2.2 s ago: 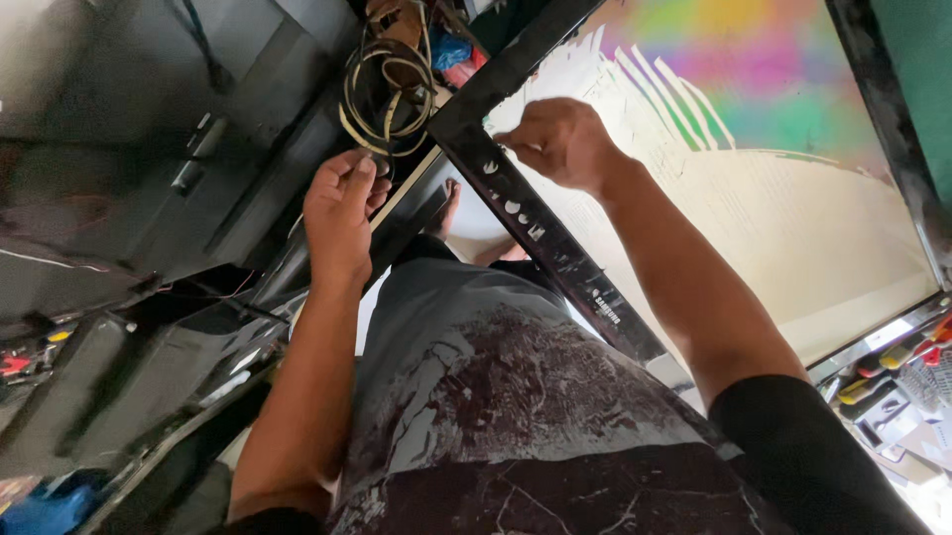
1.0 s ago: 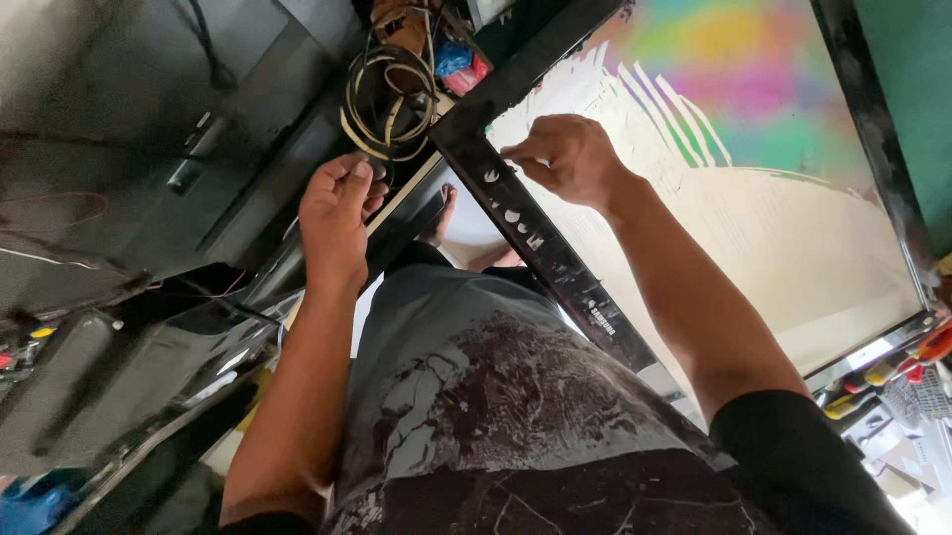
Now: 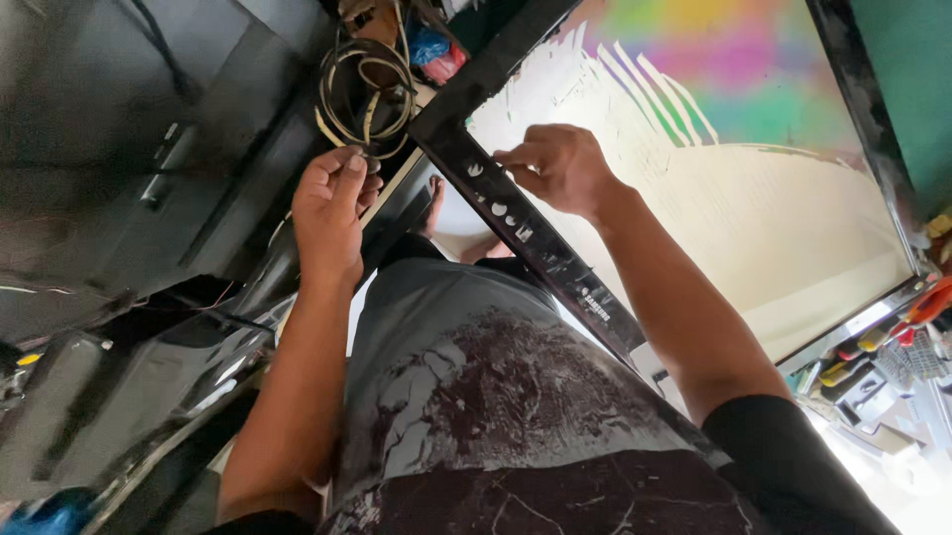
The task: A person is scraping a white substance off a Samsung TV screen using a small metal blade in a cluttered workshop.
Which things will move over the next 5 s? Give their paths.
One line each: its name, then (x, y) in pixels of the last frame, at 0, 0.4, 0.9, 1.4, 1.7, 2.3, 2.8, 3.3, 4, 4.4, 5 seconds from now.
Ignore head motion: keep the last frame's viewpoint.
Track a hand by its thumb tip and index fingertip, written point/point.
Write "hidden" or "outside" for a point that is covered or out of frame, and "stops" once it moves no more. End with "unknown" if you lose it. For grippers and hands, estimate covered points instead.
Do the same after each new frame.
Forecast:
small metal blade: (501, 156) (501, 130) (492, 140) (502, 151) (537, 97) (505, 135) (520, 96) (476, 124) (497, 148) (568, 133) (633, 218)
left hand: (357, 168)/(355, 161) (358, 164)/(356, 157) (355, 158)/(353, 151) (357, 157)/(356, 152) (351, 164)/(354, 154) (343, 162)/(340, 156) (333, 165)/(331, 159) (330, 162)/(329, 158) (339, 165)/(339, 156) (361, 160)/(357, 151) (629, 211)/(618, 174)
right hand: (510, 173)/(503, 174) (507, 148)/(498, 148) (499, 155)/(492, 158) (509, 166)/(505, 170) (535, 111)/(535, 106) (509, 157)/(505, 157) (520, 113)/(518, 109) (482, 142)/(473, 135) (506, 158)/(494, 158) (559, 151)/(562, 136) (632, 215)/(658, 200)

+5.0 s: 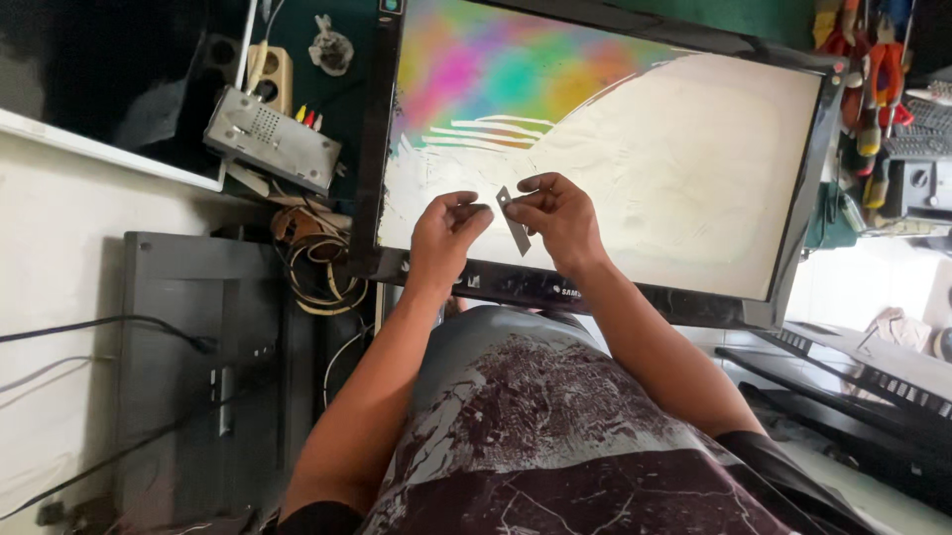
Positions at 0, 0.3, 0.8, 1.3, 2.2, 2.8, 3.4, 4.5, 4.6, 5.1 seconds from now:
small metal blade: (513, 220) (513, 231) (584, 228) (632, 219) (622, 237) (758, 250) (561, 234) (442, 108) (481, 102) (621, 89)
left hand: (490, 221)/(474, 203) (504, 213)/(487, 198) (390, 219)/(382, 214) (392, 231)/(380, 227) (468, 299)/(453, 286) (416, 296)/(405, 288) (360, 198)/(361, 196) (293, 242)/(297, 241) (292, 242)/(298, 240) (320, 226)/(325, 224)
right hand: (509, 220)/(521, 196) (515, 255)/(525, 226) (599, 235)/(577, 223) (629, 225)/(618, 223) (632, 258)/(622, 254) (767, 267)/(762, 256) (572, 258)/(571, 247) (445, 133)/(449, 126) (488, 124)/(493, 114) (628, 111)/(623, 109)

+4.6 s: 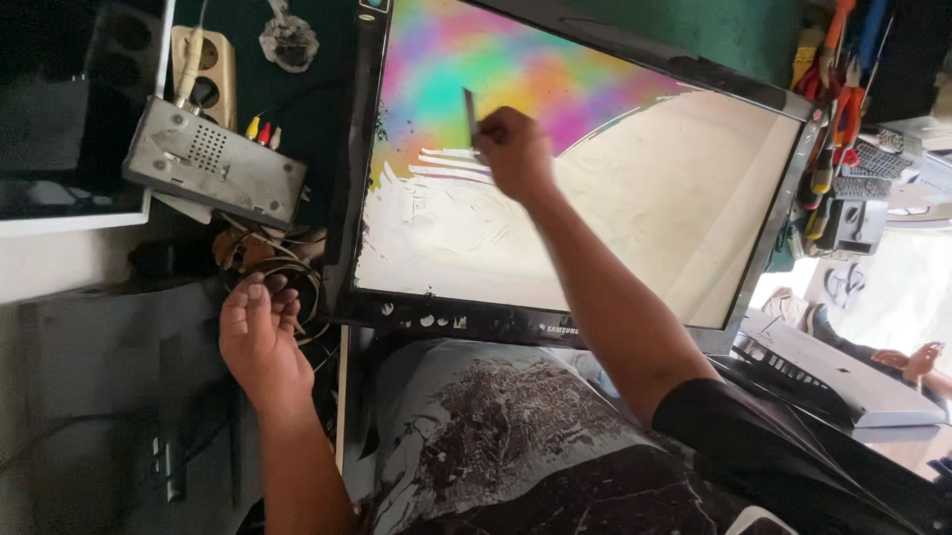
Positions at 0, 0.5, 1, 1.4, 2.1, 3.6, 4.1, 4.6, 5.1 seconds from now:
small metal blade: (472, 119) (621, 119) (547, 120) (482, 190) (555, 120) (456, 183) (488, 139) (489, 149) (525, 115)
left hand: (254, 298)/(258, 287) (288, 277)/(291, 268) (308, 308)/(308, 293) (309, 329)/(309, 317) (310, 333)/(308, 321) (313, 306)/(314, 302) (307, 310)/(306, 299) (307, 308)/(308, 303) (326, 304)/(329, 294)
right hand: (479, 146)/(484, 134) (626, 144)/(620, 141) (558, 138)/(557, 142) (500, 204)/(499, 196) (564, 138)/(565, 132) (474, 199)/(472, 194) (507, 152)/(504, 148) (507, 166)/(505, 162) (546, 136)/(537, 135)

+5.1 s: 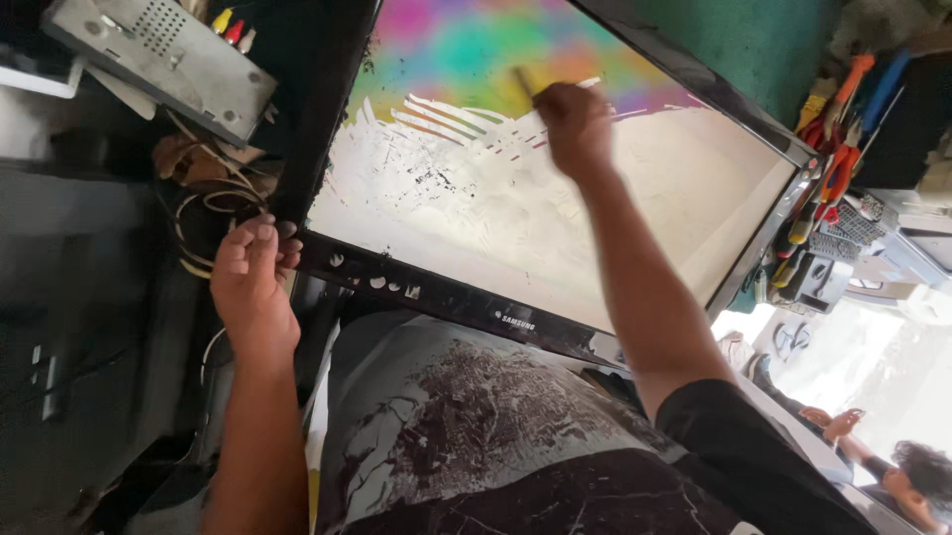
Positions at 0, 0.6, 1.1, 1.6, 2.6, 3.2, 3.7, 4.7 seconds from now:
small metal blade: (528, 88) (495, 144) (505, 124) (514, 113) (504, 138) (520, 137) (519, 135) (639, 61)
left hand: (266, 237)/(274, 229) (263, 255)/(269, 245) (278, 266)/(281, 254) (280, 275)/(284, 262) (271, 282)/(274, 271) (281, 275)/(282, 268) (287, 283)/(286, 269) (282, 288)/(285, 275)
right hand: (545, 116)/(536, 113) (506, 154)/(505, 161) (522, 138)/(523, 148) (532, 128)/(523, 131) (523, 153)/(521, 147) (536, 155)/(533, 157) (540, 150)/(534, 154) (657, 83)/(651, 76)

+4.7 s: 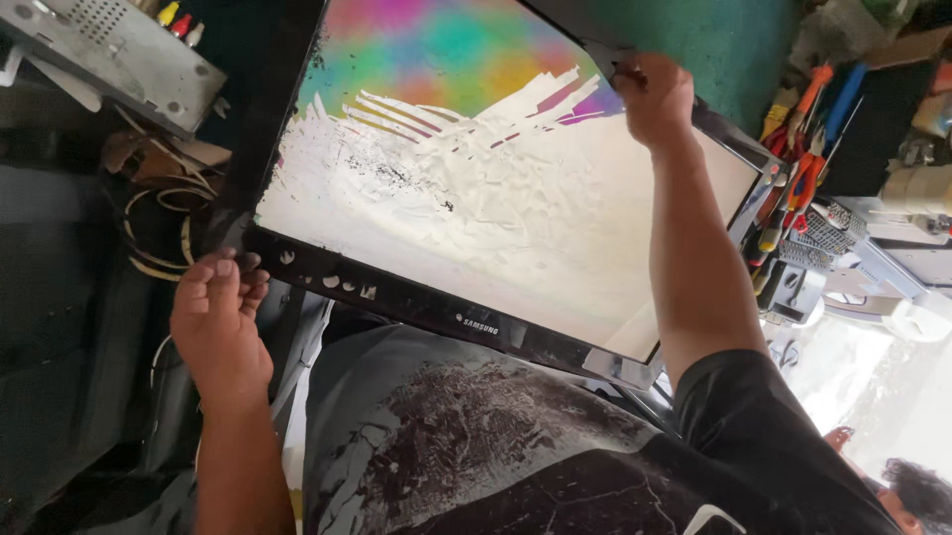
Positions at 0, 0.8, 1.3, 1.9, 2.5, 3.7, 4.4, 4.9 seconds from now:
small metal blade: (602, 62) (539, 134) (577, 107) (580, 66) (515, 110) (517, 95) (521, 86) (457, 105)
left hand: (225, 274)/(232, 262) (234, 275)/(240, 264) (248, 288)/(251, 276) (237, 293)/(241, 277) (222, 282)/(229, 268) (210, 283)/(218, 268) (201, 255)/(209, 245) (186, 231)/(195, 223)
right hand: (620, 83)/(615, 77) (557, 151)/(552, 147) (588, 122)/(583, 119) (597, 82)/(588, 79) (526, 123)/(523, 120) (528, 116)/(528, 107) (529, 111)/(530, 103) (470, 125)/(469, 120)

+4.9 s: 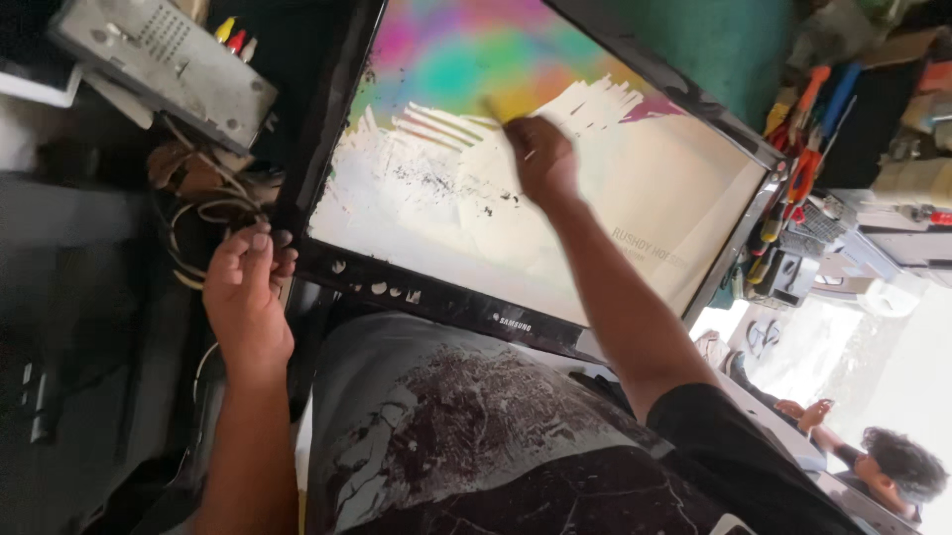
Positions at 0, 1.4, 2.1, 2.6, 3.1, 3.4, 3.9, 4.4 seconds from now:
small metal blade: (498, 117) (617, 151) (500, 153) (543, 58) outside outside (340, 184) (362, 151)
left hand: (260, 246)/(264, 238) (295, 401)/(281, 368) (268, 427)/(268, 402) (187, 324)/(192, 312) (172, 325)/(186, 311) (162, 350)/(170, 331) (192, 318)/(200, 302) (195, 333)/(200, 321)
right hand: (511, 135)/(510, 131) (619, 178)/(612, 171) (513, 181)/(503, 175) (550, 82)/(549, 64) outside outside (370, 206)/(358, 204) (377, 166)/(365, 164)

